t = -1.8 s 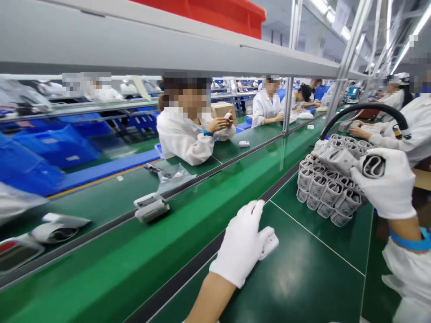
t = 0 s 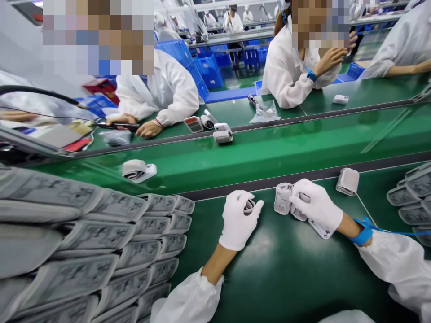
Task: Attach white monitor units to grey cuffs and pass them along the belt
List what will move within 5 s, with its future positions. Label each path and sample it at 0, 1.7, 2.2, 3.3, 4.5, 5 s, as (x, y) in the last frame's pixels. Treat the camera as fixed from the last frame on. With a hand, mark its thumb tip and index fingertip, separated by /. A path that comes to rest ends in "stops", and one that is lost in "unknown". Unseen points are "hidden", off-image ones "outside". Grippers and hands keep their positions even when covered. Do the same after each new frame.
white monitor unit: (320, 229) (334, 215) (334, 181) (277, 133) (267, 126) (272, 123)
rolled grey cuff: (300, 206) hidden (405, 56) hidden (289, 120) (284, 125)
rolled grey cuff: (248, 206) (218, 212) (218, 212) (218, 212) hidden hidden
left hand: (257, 199)/(253, 198) (327, 232)/(326, 211) (345, 192)/(333, 189) (271, 97)/(293, 128) (257, 93)/(280, 130) unknown

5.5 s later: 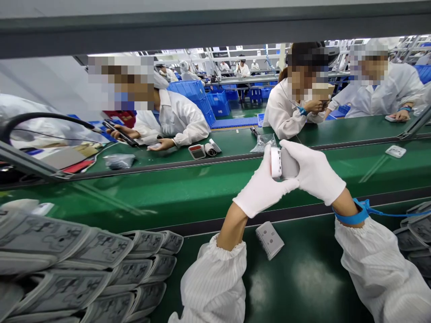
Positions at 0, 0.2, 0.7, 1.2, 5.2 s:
white monitor unit: (276, 162) (280, 151) (267, 145) (271, 149) hidden
white monitor unit: (396, 151) (396, 151) (396, 151) (396, 151) (324, 154)
rolled grey cuff: (289, 163) (294, 156) (275, 167) (273, 170) hidden
left hand: (297, 181)/(280, 147) (289, 171)/(281, 141) (270, 148)/(271, 138) (277, 158)/(277, 148) (305, 171)/(288, 156)
right hand: (282, 174)/(275, 145) (290, 171)/(285, 135) (290, 154)/(280, 139) (282, 161)/(275, 147) (301, 162)/(307, 156)

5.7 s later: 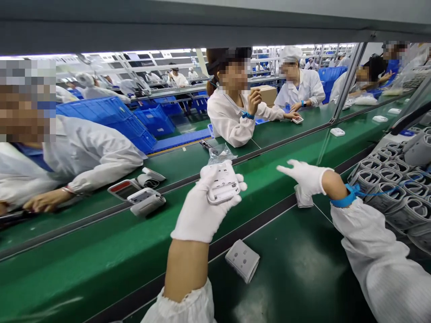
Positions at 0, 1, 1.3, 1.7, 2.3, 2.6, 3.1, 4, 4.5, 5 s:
white monitor unit: (223, 186) (244, 188) (233, 194) (219, 176) (229, 186) (231, 187) (245, 170) (229, 167) (230, 165) (206, 170)
rolled grey cuff: (304, 197) (238, 161) (221, 178) (234, 172) (235, 176) (237, 181) (246, 173) (235, 191) (235, 193) (215, 193)
left hand: (220, 168)/(230, 165) (218, 161)/(216, 151) (209, 162)/(224, 158) (237, 177)/(212, 153) (188, 159)/(227, 186) (193, 160)/(222, 190) (251, 190)/(216, 153) (221, 173)/(221, 158) (219, 173)/(221, 155) (226, 182)/(223, 165)
right hand: (304, 205)/(277, 171) (238, 187)/(227, 131) (239, 180)/(207, 145) (225, 187)/(217, 170) (230, 201)/(219, 160) (230, 201)/(216, 165) (236, 188)/(223, 153) (235, 176)/(221, 155) (228, 186)/(219, 160) (221, 183)/(211, 165)

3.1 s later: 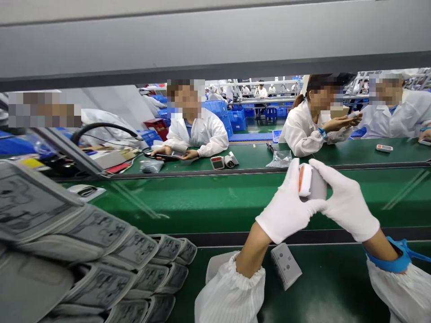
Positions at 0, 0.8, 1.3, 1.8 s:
white monitor unit: (305, 180) (292, 173) (294, 171) (274, 168)
rolled grey cuff: (318, 184) (304, 196) (302, 198) (281, 190)
left hand: (327, 203)/(299, 158) (310, 177)/(309, 165) (310, 176)/(311, 162) (308, 185)/(305, 170)
right hand: (309, 194)/(309, 160) (320, 184)/(312, 162) (314, 190)/(308, 166) (304, 184)/(295, 167)

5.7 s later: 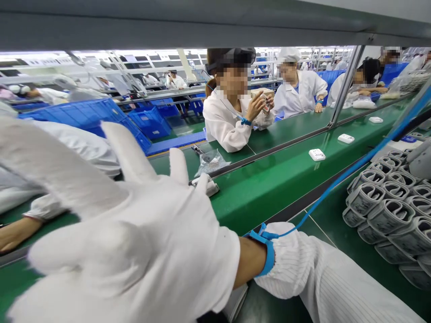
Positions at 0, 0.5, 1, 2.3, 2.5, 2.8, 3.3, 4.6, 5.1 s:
white monitor unit: (317, 154) (317, 154) (286, 161) (165, 240) (160, 241) (173, 241) (178, 205) (152, 210) (149, 186)
rolled grey cuff: (236, 302) (236, 302) (236, 302) (185, 186) (189, 186) (213, 191) (216, 170) (198, 190) (197, 185)

